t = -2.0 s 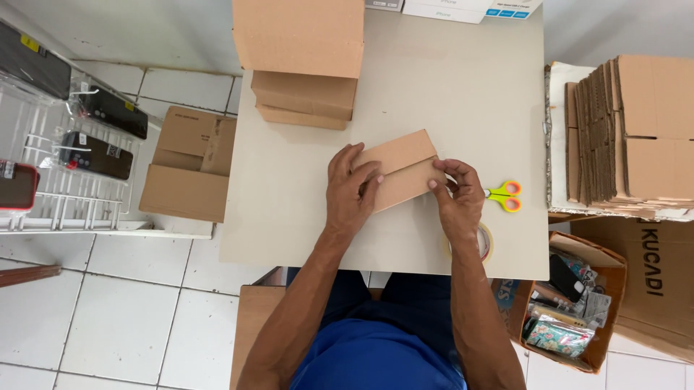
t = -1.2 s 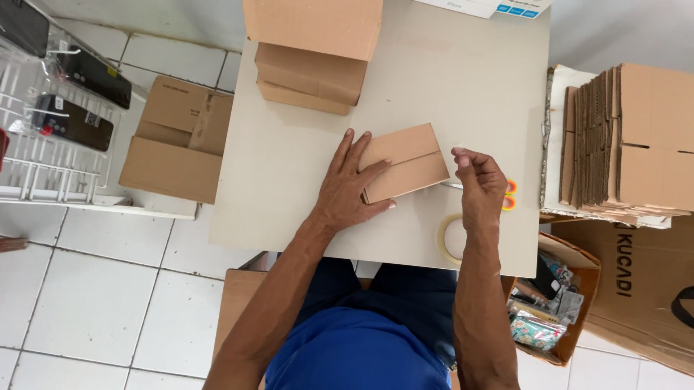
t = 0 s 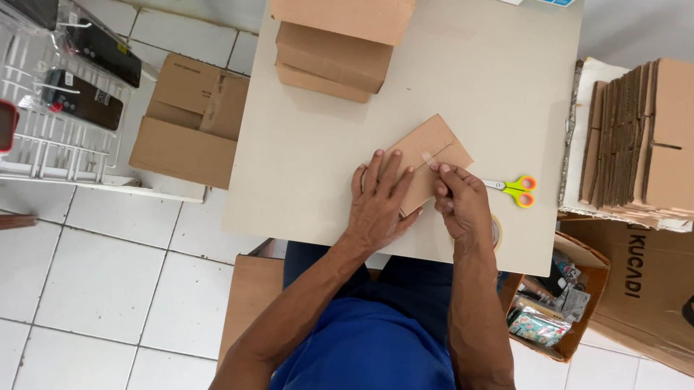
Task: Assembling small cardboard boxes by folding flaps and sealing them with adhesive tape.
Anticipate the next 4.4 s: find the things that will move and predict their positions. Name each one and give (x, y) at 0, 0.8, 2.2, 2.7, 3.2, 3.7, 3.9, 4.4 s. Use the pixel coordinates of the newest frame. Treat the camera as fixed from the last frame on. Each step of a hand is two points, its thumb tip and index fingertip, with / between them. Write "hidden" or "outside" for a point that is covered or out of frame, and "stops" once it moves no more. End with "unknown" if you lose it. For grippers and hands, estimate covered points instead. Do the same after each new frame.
right hand: (442, 165)/(433, 166) (443, 167)/(435, 167) (439, 167)/(435, 167) (433, 169)/(430, 170) (440, 162)/(436, 168) (432, 170)/(425, 172) (431, 168)/(424, 172) (424, 171)/(422, 174)

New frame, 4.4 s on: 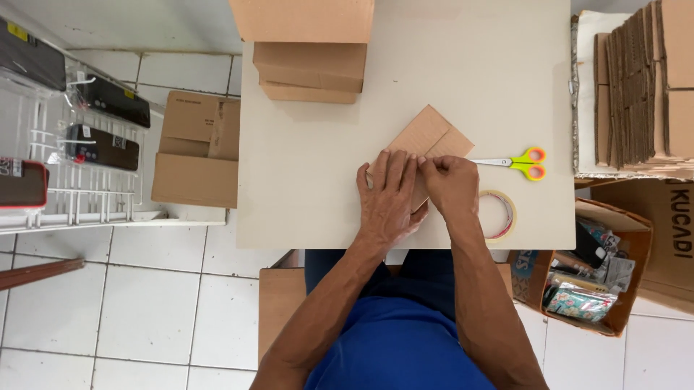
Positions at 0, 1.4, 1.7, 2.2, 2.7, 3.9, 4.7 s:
small cardboard box: (425, 152) (426, 155) (429, 155) (440, 165) (429, 158) (416, 146) (409, 143)
left hand: (422, 202)/(415, 158) (431, 203)/(408, 145) (430, 204)/(408, 143) (429, 205)/(405, 151) (379, 177)/(400, 176) (429, 193)/(404, 159) (411, 193)/(401, 156)
right hand: (423, 161)/(423, 163) (481, 184)/(475, 202) (472, 196)/(468, 187) (501, 195)/(461, 171) (450, 203)/(467, 174) (431, 192)/(419, 171) (422, 162)/(412, 142)

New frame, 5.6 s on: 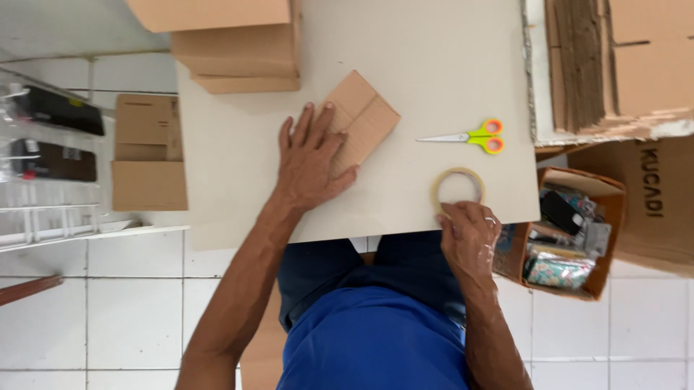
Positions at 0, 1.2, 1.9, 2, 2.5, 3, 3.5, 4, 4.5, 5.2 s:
roll of clear tape: (458, 193) (408, 195) (387, 209) (388, 210) (387, 227) (393, 229) (405, 237) (400, 239) (392, 246) (386, 252)
left hand: (355, 171)/(343, 139) (382, 190)/(384, 151) (402, 181)/(404, 179) (403, 184)/(405, 184) (407, 197)/(406, 209) (411, 258)/(413, 200) (410, 249)/(409, 207) (423, 276)/(401, 193) (416, 263)/(409, 208) (402, 259)/(401, 205)
right hand: (437, 218)/(442, 209) (416, 232)/(411, 219) (407, 229)/(407, 209) (416, 220)/(421, 196) (398, 205)/(397, 191) (413, 204)/(414, 198) (407, 211)/(407, 206) (401, 210)/(403, 205) (404, 205)/(405, 196) (461, 150)/(476, 128)

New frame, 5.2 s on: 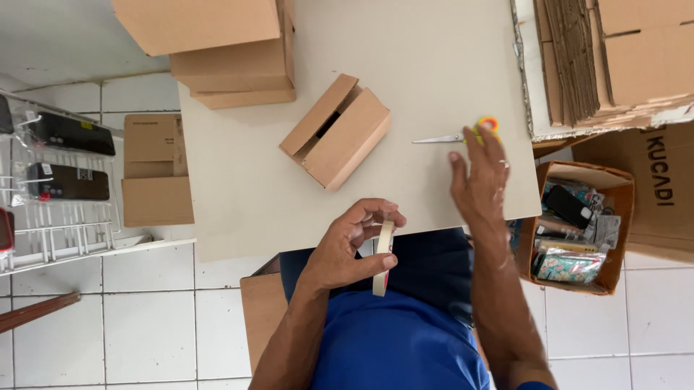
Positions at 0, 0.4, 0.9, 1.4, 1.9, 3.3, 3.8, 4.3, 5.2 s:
roll of clear tape: (383, 258) (390, 243) (388, 221) (390, 232) (387, 237) (388, 235) (387, 236) (387, 244) (417, 189)
yellow and orange scissors: (466, 136) (461, 139) (472, 149) (452, 220) (455, 210) (470, 189) (452, 155) (448, 160) (448, 160)
left hand: (398, 264)/(396, 211) (404, 253)/(399, 199) (402, 235)/(391, 177) (400, 253)/(394, 184) (392, 255)/(389, 197) (391, 255)/(387, 188) (395, 256)/(390, 190) (402, 264)/(401, 202) (462, 198)/(432, 133)
right hand: (455, 153)/(468, 130) (488, 159)/(476, 146) (489, 168)/(476, 148) (483, 246)/(448, 223) (484, 235)/(454, 214) (480, 214)/(464, 181) (472, 178)/(467, 169) (404, 200)/(396, 192) (435, 240)/(481, 206)

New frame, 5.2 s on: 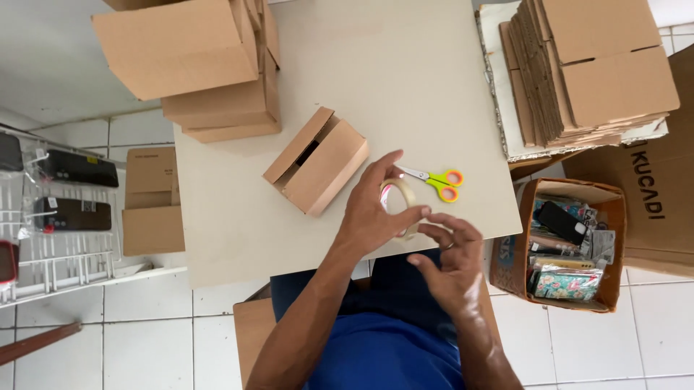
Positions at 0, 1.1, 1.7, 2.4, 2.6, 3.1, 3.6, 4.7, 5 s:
small cardboard box: (317, 161) (321, 161) (328, 162) (330, 161) (328, 159) (335, 159) (340, 157) (345, 153) (345, 154)
roll of clear tape: (398, 207) (426, 147) stops
left hand: (427, 215)/(398, 155) (274, 152)/(284, 141) (317, 186)/(308, 182) (324, 182)/(307, 182) (317, 177)/(300, 175) (325, 179)/(308, 169) (333, 176)/(315, 170) (338, 179)/(328, 161) (337, 183)/(328, 162)
right hand: (409, 256)/(451, 221) (386, 178)/(410, 155) (326, 187)/(338, 152) (346, 166)/(359, 140) (337, 171)/(349, 139) (344, 171)/(352, 156) (333, 158)/(330, 155) (337, 160)/(341, 155) (336, 157)/(340, 156)

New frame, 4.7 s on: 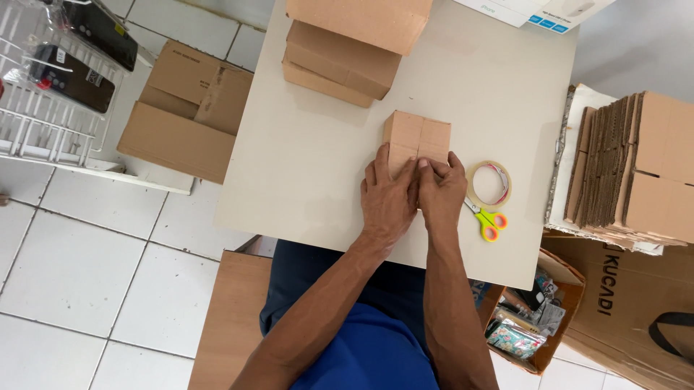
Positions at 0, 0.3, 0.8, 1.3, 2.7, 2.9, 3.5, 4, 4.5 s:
small cardboard box: (416, 156) (416, 157) (417, 157) (418, 160) (410, 199) (411, 201) (497, 22) outside outside
left hand: (417, 181)/(415, 160) (413, 184)/(414, 161) (414, 182)/(417, 159) (417, 183)/(417, 160) (416, 219)/(404, 182) (412, 217)/(404, 182) (319, 37)/outside outside (325, 16)/outside
right hand: (423, 163)/(423, 159) (421, 159)/(421, 159) (422, 160)/(448, 154) (425, 157)/(449, 151) (428, 242)/(454, 204) (420, 244)/(455, 201) (543, 82)/(539, 12) outside outside

